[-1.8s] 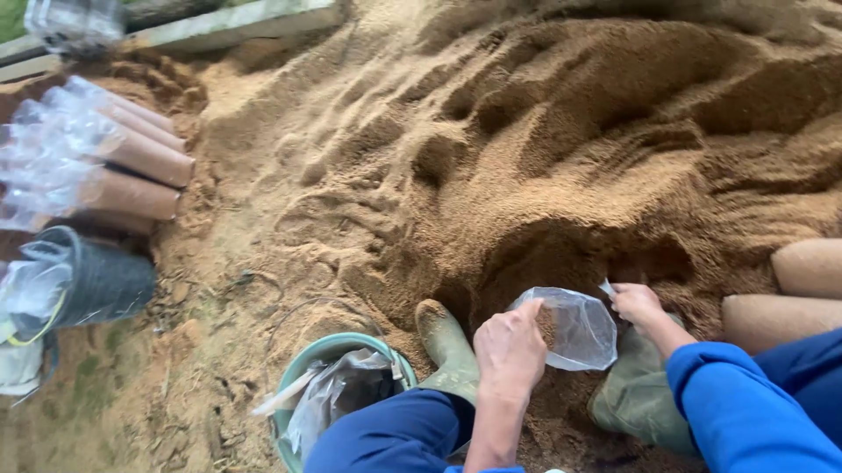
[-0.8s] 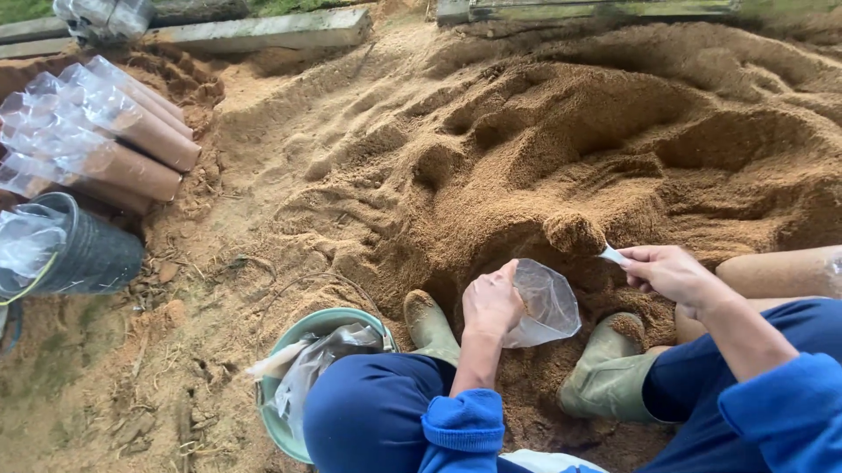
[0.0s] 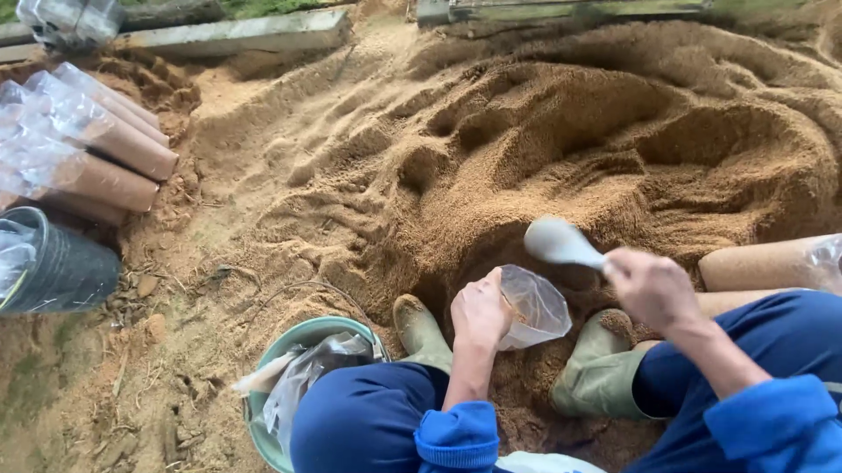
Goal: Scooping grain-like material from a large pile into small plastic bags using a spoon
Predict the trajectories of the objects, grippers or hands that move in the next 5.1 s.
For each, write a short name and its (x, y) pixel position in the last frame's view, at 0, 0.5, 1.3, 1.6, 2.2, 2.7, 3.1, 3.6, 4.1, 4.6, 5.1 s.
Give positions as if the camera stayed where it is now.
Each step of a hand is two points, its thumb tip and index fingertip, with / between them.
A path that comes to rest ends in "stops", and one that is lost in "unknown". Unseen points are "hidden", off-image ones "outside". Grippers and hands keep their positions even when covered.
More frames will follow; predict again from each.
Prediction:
white plastic spoon: (576, 248) (598, 302) (552, 287) (559, 270) (579, 269) (529, 310) (530, 308) (528, 313) (521, 317) (529, 320) (518, 324)
clear plastic bag: (531, 309) (534, 314) (529, 305) (529, 305) (528, 312) (517, 313) (520, 304) (520, 315) (519, 328) (521, 323) (514, 327)
left hand: (495, 295)/(501, 276) (512, 318)/(490, 290) (496, 318)/(488, 271) (492, 307)/(492, 269) (493, 302)/(496, 269) (491, 303)/(489, 281) (479, 305)/(483, 292) (493, 313)/(489, 300) (482, 297)/(474, 284) (470, 309)/(470, 309) (476, 309)/(473, 311)
right hand: (609, 264)/(602, 266) (613, 305)/(621, 313) (562, 303)/(552, 292) (571, 286)/(568, 275) (602, 281)/(593, 273) (553, 326)/(546, 313) (565, 314)/(562, 307) (561, 313)/(562, 310) (544, 329)/(540, 316) (563, 319)/(548, 312) (552, 326)/(545, 321)

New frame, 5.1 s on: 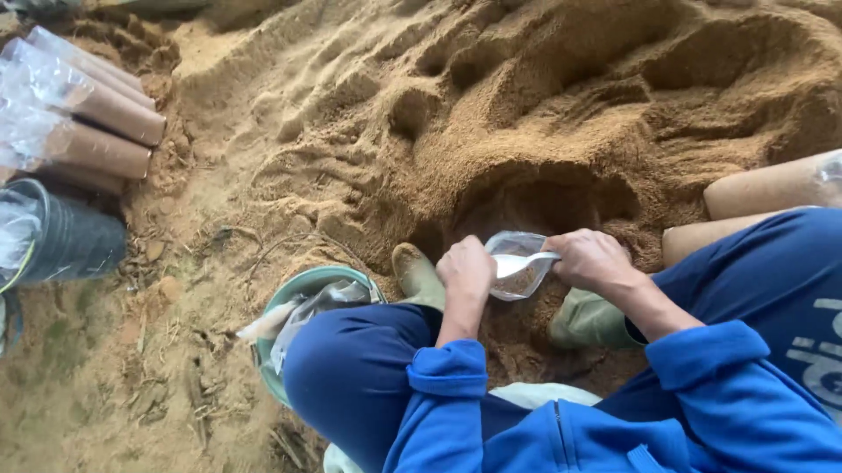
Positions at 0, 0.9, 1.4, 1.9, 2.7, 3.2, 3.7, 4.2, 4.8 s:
white plastic spoon: (521, 261) (517, 270) (522, 268) (525, 275) (536, 261) (544, 254) (577, 227) (566, 238) (552, 224)
clear plastic bag: (517, 265) (515, 274) (516, 270) (519, 275) (533, 281) (534, 283) (543, 278) stops
right hand: (556, 261)/(549, 258) (554, 265)/(554, 266) (557, 260)/(559, 263) (559, 270)/(564, 270) (578, 257)/(569, 261) (572, 248)/(582, 257) (601, 241)/(603, 250) (574, 254)/(574, 259) (561, 228)/(558, 239)

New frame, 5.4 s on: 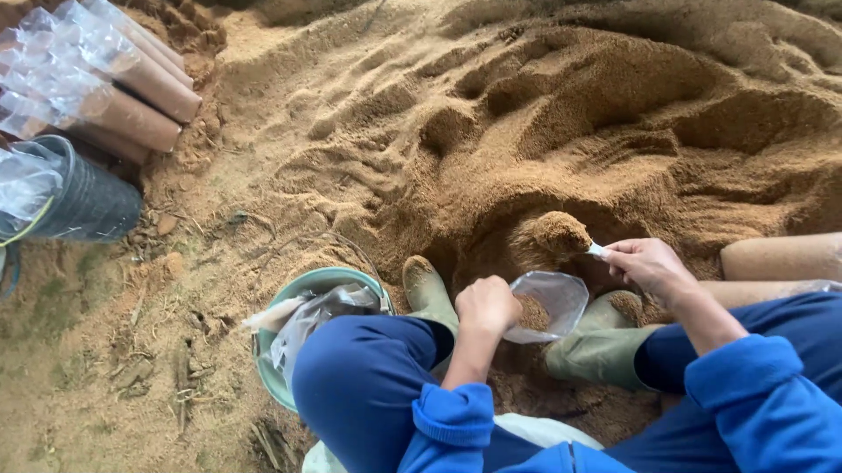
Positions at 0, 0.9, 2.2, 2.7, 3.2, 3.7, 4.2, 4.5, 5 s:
white plastic spoon: (587, 244) (594, 228) (564, 267) (582, 250) (563, 293) (637, 189) (648, 205) (607, 239) (577, 252)
right hand: (605, 258)/(600, 259) (624, 253)/(621, 265) (573, 274)/(570, 269) (599, 258)/(595, 249) (609, 314)/(583, 301) (659, 224)/(645, 214) (652, 231)/(645, 225) (613, 248)/(604, 235) (582, 263)/(582, 255)

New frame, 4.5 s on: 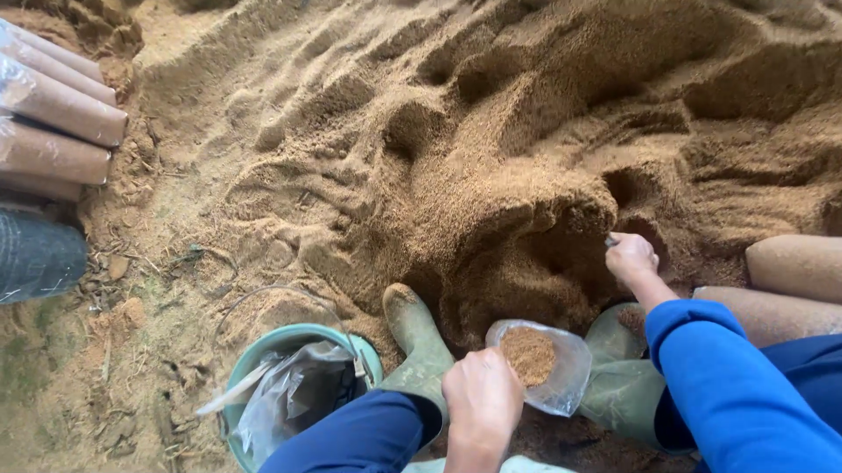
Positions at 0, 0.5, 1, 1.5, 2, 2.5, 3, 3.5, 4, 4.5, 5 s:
white plastic spoon: (610, 240) (577, 259) (585, 268) (553, 354) (541, 347) (531, 342) (529, 336) (527, 331) (580, 341) (598, 294) (560, 284)
clear plastic bag: (542, 365) (546, 366) (545, 366) (542, 371) (547, 354) (542, 372) (563, 371) (552, 371) stops
left hand: (500, 365)/(498, 375) (502, 369)/(494, 367) (497, 364)/(489, 359) (497, 369)/(491, 361) (514, 365)/(506, 363) (517, 372)/(504, 364) (525, 365)/(505, 362) (515, 367)/(499, 366) (500, 376)/(496, 368) (515, 371)/(499, 372) (517, 371)/(500, 375)
right hand: (618, 253)/(607, 235) (584, 272)/(583, 261) (613, 282)/(605, 264) (610, 382)/(583, 367) (534, 353)/(542, 360) (550, 355)/(553, 358) (519, 348)/(515, 347) (539, 346)/(545, 358) (628, 344)/(614, 330) (623, 304)/(614, 297) (568, 294)/(563, 295)

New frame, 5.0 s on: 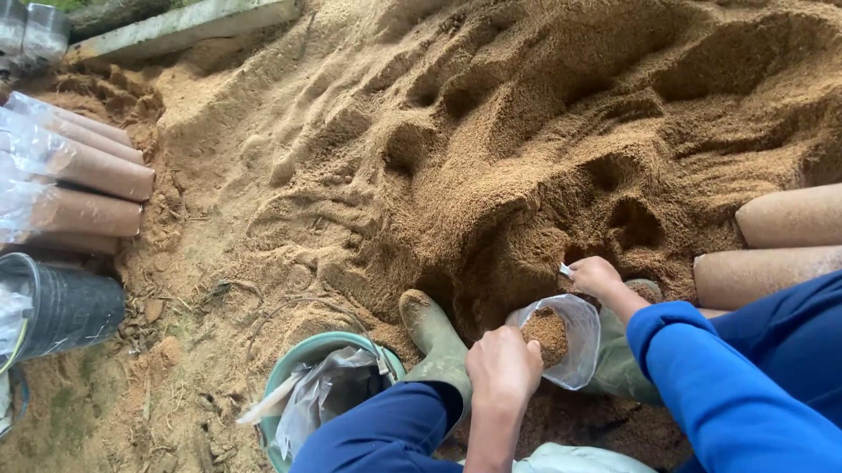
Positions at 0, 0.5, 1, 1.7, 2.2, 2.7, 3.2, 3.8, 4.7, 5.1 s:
white plastic spoon: (566, 271) (566, 253) (603, 261) (589, 321) (566, 319) (548, 318) (532, 325) (536, 322) (541, 317) (557, 286)
left hand: (529, 343)/(514, 351) (515, 345)/(512, 343) (519, 340)/(509, 337) (513, 337)/(506, 336) (522, 340)/(516, 341) (525, 354)/(513, 352) (526, 354)/(513, 350) (523, 355)/(509, 351) (504, 325)/(498, 328) (512, 327)/(493, 330)
right hand: (575, 279)/(570, 280) (583, 261)/(574, 263) (624, 275)/(616, 270) (615, 329)/(622, 344) (540, 342)/(546, 345) (551, 328)/(559, 329) (540, 341)/(545, 340) (537, 322)/(548, 330) (565, 324)/(558, 323) (578, 328)/(572, 328)

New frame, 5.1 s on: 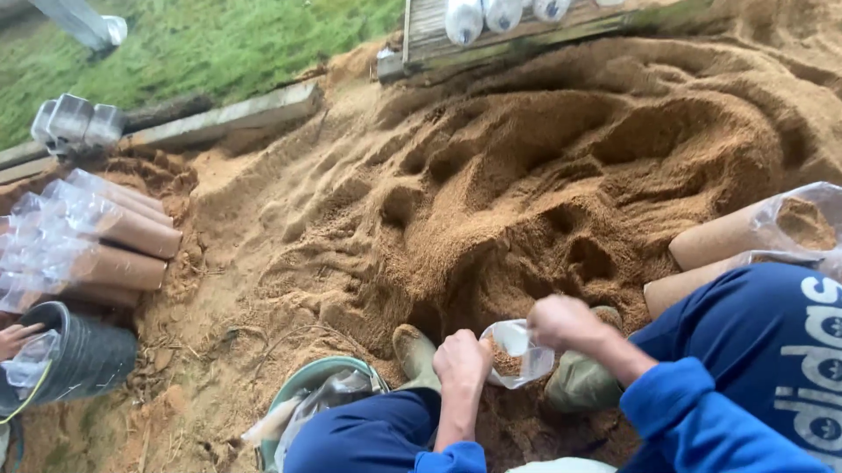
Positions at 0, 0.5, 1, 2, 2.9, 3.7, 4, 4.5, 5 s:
white plastic spoon: (520, 308) (531, 265) (552, 318) (544, 283) (515, 333) (512, 342) stops
left hand: (483, 342)/(469, 349) (493, 356)/(477, 363) (486, 360)/(485, 366) (484, 358)/(476, 360) (476, 348)/(473, 352) (489, 356)/(484, 357) (490, 359)/(488, 361) (506, 355)/(493, 362) (492, 361)/(485, 364)
right hand: (535, 336)/(533, 340) (566, 269)/(560, 269) (571, 324)/(574, 334) (561, 290)/(559, 285) (556, 347)/(549, 346) (503, 353)/(511, 362) (527, 352)/(535, 351) (519, 371)/(525, 378) (530, 359)/(535, 361)

